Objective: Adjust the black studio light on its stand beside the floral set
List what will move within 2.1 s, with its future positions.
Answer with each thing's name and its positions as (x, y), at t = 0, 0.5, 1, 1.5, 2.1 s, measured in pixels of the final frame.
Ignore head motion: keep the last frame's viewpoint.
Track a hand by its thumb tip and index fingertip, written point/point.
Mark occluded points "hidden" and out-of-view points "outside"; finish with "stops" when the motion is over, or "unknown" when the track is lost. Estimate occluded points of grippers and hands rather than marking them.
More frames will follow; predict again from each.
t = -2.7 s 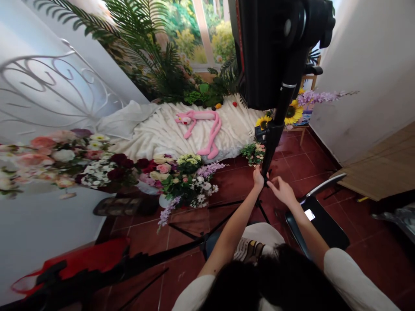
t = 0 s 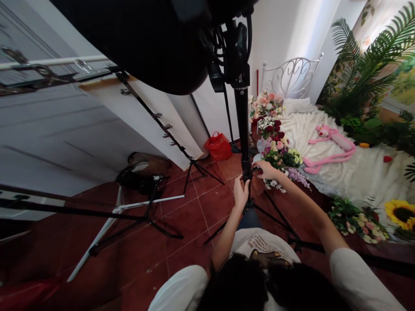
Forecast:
black studio light with reflector and cord on stand: (241, 108) (243, 101) (243, 99) (244, 101) (222, 117)
left hand: (248, 181)/(244, 175) (247, 178)/(244, 171) (248, 173)/(248, 170) (248, 173)/(248, 169) (300, 202)/(300, 211)

